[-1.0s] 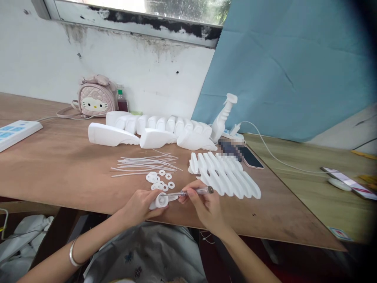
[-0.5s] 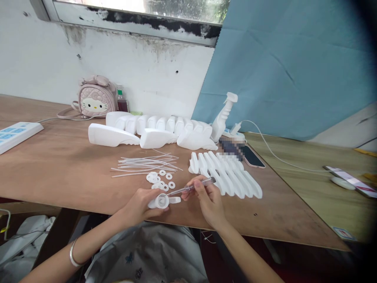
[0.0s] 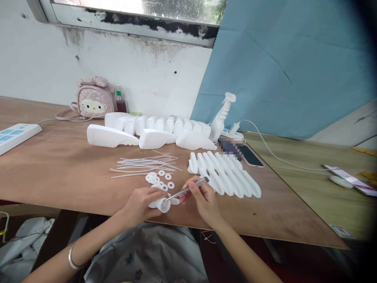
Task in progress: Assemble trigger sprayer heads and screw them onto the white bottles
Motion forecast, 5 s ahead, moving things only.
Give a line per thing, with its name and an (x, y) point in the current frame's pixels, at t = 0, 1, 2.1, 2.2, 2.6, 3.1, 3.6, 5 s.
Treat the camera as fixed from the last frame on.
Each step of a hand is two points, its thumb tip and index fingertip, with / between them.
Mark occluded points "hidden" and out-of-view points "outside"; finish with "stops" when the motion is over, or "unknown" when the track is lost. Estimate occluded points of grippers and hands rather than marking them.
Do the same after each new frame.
clear-handled screwdriver: (190, 189) (171, 189) (185, 176) (175, 185) stops
white trigger sprayer head: (162, 204) (168, 156) (195, 184) stops
white plastic bottle: (217, 125) (217, 125) (217, 125) (217, 125) (217, 125) (217, 125) (225, 112) (129, 170)
white trigger sprayer head: (230, 99) (230, 99) (230, 99) (230, 99) (230, 99) (227, 99) (251, 75) (129, 111)
left hand: (164, 206)/(168, 198) (165, 157)/(169, 155) (159, 162)/(161, 156) (154, 165)/(155, 158) (130, 177)/(134, 160) (147, 171)/(148, 156) (155, 170)/(159, 153) (131, 181)/(134, 158)
right hand: (190, 182)/(186, 190) (173, 199)/(164, 195) (179, 190)/(174, 185) (177, 191)/(174, 186) (216, 129)/(223, 119) (217, 106)/(225, 105) (244, 87)/(250, 84) (125, 135)/(128, 121)

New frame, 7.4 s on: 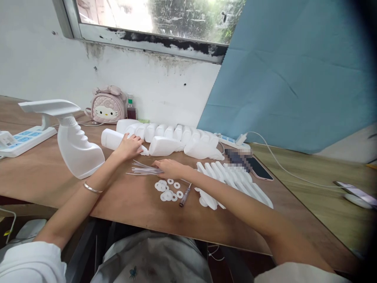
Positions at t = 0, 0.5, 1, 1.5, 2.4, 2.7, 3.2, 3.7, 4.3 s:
white plastic bottle: (78, 151) (78, 151) (78, 151) (78, 151) (78, 151) (88, 156) (163, 201) (168, 198) (157, 194)
white trigger sprayer head: (53, 109) (53, 109) (53, 109) (53, 109) (51, 109) (79, 102) (240, 185) (260, 184) (233, 178)
bunch of thin white tubes: (147, 169) (161, 170) stops
left hand: (143, 149)/(143, 144) (152, 176)/(156, 165) (147, 173)/(151, 166) (156, 174)/(164, 165) (90, 166)/(83, 154) (93, 172)/(81, 163) (133, 210)/(132, 185) (128, 191)/(140, 181) (123, 190)/(124, 178)
right hand: (160, 175)/(155, 168) (182, 180)/(173, 168) (178, 172)/(170, 164) (188, 174)/(181, 164) (177, 203)/(166, 193) (164, 217)/(165, 185) (221, 171)/(207, 175) (237, 166)/(231, 172) (216, 165)/(207, 168)

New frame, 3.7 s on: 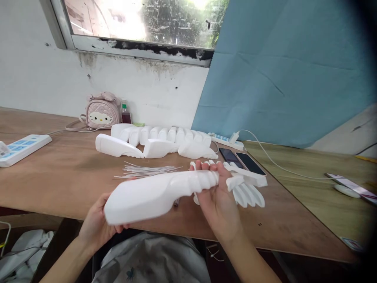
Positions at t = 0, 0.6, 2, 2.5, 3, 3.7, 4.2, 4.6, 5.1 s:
white plastic bottle: (156, 196) (146, 193) (109, 193) (79, 183) (48, 171) (71, 153) (70, 156) stops
white trigger sprayer head: (240, 177) (218, 174) (312, 184) (309, 178) (307, 173) (220, 162) (201, 164) (203, 173) (206, 188)
thin white dip tube: hidden hidden (214, 174) (216, 180) (218, 186) (161, 220) (154, 216) (170, 187) (125, 234)
left hand: (119, 192)/(133, 182) (114, 191)/(117, 181) (86, 187)/(91, 181) unknown
right hand: (220, 162)/(215, 168) (201, 162)/(193, 166) (293, 167)/(270, 167) unknown

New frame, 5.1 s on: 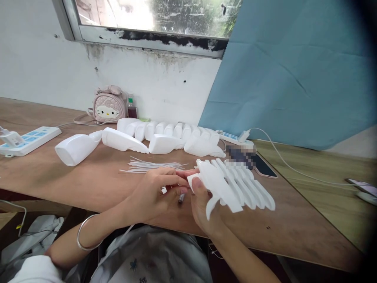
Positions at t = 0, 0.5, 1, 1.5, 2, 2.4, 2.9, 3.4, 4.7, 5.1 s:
clear-handled screwdriver: (181, 198) (181, 198) (181, 198) (187, 180) (186, 185) (182, 187) (189, 186) stops
white trigger sprayer head: (216, 187) (208, 174) (173, 179) (149, 177) (154, 190) (155, 190) (160, 186) (171, 205) (177, 204) (177, 209)
thin white dip tube: (130, 229) (145, 163) hidden hidden hidden hidden hidden hidden hidden hidden
white ring washer: hidden hidden hidden (177, 189) (177, 189) (177, 189) (177, 189) (179, 194) (182, 199) hidden
left hand: (186, 188)/(193, 192) (177, 164)/(178, 168) (177, 164)/(180, 168) (155, 166)/(160, 173) (159, 174)/(161, 185) (159, 175)/(162, 183) (169, 191)/(160, 174) (178, 210)/(175, 200) (173, 214)/(177, 191) (169, 216)/(178, 211)
right hand: (193, 173)/(183, 173) (206, 182)/(211, 176) (179, 183)/(182, 183) (184, 195)/(179, 197) (190, 202)/(184, 199) (185, 202)/(178, 199) (182, 199)/(179, 191) (182, 197)/(183, 201) (184, 208)/(180, 207) (181, 216)/(179, 212)

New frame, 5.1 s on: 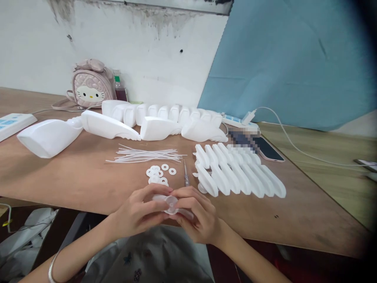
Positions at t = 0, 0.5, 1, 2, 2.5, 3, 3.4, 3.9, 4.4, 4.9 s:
white trigger sprayer head: (171, 205) (167, 199) (167, 199) (164, 202) stops
thin white dip tube: hidden hidden hidden (144, 161) (142, 169) (154, 126) (104, 137) (92, 152) (93, 154) (111, 164)
left hand: (162, 213)/(172, 207) (162, 208)/(171, 202) (164, 208)/(169, 198) (121, 168)/(127, 160) (120, 173)/(118, 177) (164, 187)/(164, 183) (160, 195)/(161, 190) (162, 198)/(164, 193) (166, 195)/(166, 194) (158, 193)/(162, 197)
right hand: (177, 213)/(174, 210) (170, 208)/(167, 202) (171, 208)/(171, 191) (169, 208)/(167, 193) unknown

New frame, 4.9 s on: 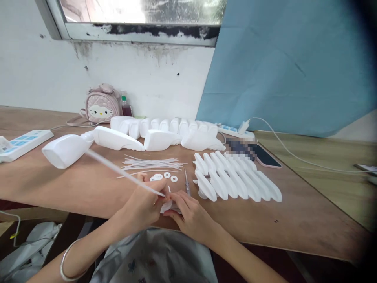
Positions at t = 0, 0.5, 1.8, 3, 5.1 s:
white plastic bottle: (67, 150) (67, 150) hidden (98, 165) (124, 186)
white trigger sprayer head: (168, 206) (167, 208) (209, 180) (193, 186) (201, 208)
thin white dip tube: (121, 171) (141, 158) (164, 156) (163, 175) hidden
right hand: (168, 211)/(165, 199) (167, 213)/(164, 203) (211, 183)/(215, 167) (197, 188)/(198, 174) (210, 235)/(209, 167)

